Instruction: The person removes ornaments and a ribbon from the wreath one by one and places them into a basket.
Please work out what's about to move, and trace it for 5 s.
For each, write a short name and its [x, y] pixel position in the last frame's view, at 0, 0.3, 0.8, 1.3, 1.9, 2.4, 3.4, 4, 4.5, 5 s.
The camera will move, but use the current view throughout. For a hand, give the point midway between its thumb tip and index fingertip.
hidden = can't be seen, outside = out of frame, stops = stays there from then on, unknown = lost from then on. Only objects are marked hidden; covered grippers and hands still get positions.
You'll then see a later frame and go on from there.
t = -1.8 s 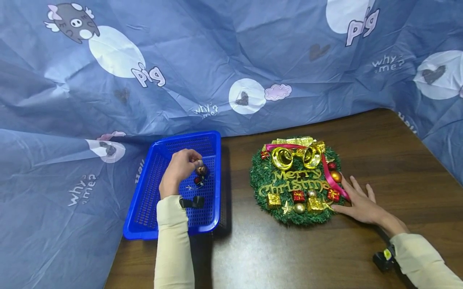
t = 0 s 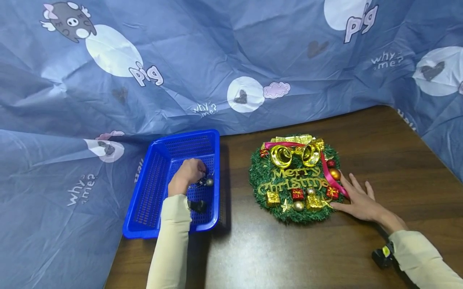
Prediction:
left hand: [203, 171] [204, 162] [215, 155] [229, 155] [256, 166] [277, 179] [297, 199] [295, 204] [293, 206] [296, 203]

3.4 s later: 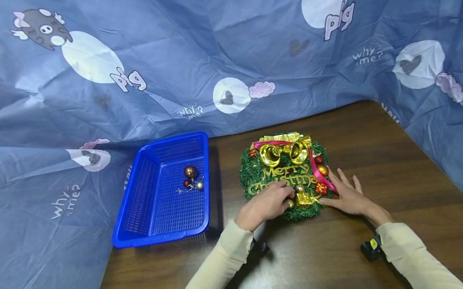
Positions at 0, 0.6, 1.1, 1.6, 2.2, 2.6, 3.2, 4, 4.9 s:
small pale gold bauble: [290, 203] hidden hidden [292, 204] [280, 183] [268, 172] [231, 160] [182, 162] [171, 173]
left hand: [286, 197] [285, 202] [283, 204] [286, 202] [278, 182] [266, 171] [230, 159] [184, 161] [174, 171]

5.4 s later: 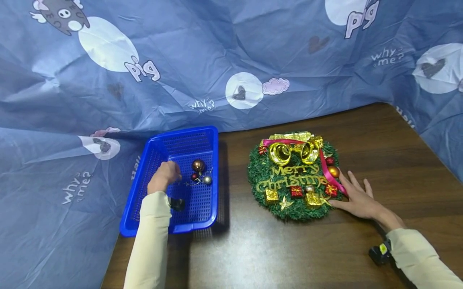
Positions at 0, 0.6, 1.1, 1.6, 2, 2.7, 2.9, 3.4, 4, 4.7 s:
left hand: [181, 174] [182, 177] [185, 161] [199, 155] [218, 154] [249, 159] [262, 160] [280, 165] [298, 178] [306, 185]

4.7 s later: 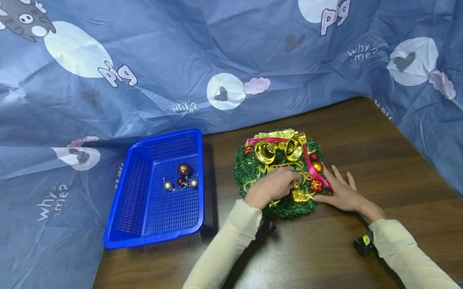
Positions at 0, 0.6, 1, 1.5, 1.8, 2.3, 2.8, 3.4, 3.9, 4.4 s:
small shiny gold bauble: [295, 185] [296, 186] [296, 187] [296, 186] [295, 181] [285, 173] [252, 158] [195, 153] [173, 163] [168, 171]
left hand: [291, 182] [292, 185] [293, 186] [291, 184] [292, 179] [283, 170] [251, 156] [195, 151] [174, 160] [170, 168]

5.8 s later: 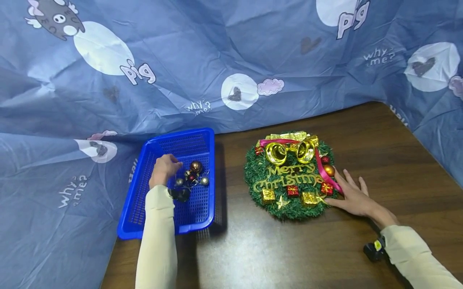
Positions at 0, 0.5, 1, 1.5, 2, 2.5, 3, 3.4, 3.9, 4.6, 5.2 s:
orange-gold bauble: [328, 171] [328, 171] [328, 171] [328, 171] [328, 171] [328, 171] [332, 172] [332, 172] [336, 168] [329, 156] [286, 145]
left hand: [180, 162] [194, 147] [223, 142] [263, 144] [301, 155] [328, 165] [328, 169] [328, 171] [333, 167] [327, 156] [287, 144]

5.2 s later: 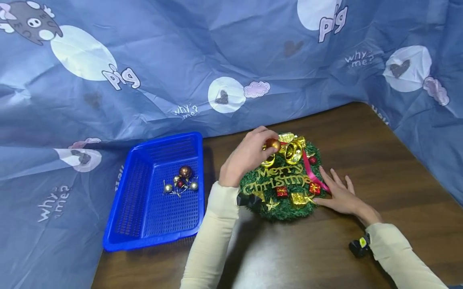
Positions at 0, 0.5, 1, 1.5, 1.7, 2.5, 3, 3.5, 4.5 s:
orange-gold bauble: [273, 145] [234, 145] [206, 150] [184, 158] [178, 161] [168, 174] [167, 176] [167, 177] hidden
left hand: [274, 144] [235, 144] [206, 148] [185, 155] [179, 158] [169, 170] [167, 173] [166, 162] [189, 147]

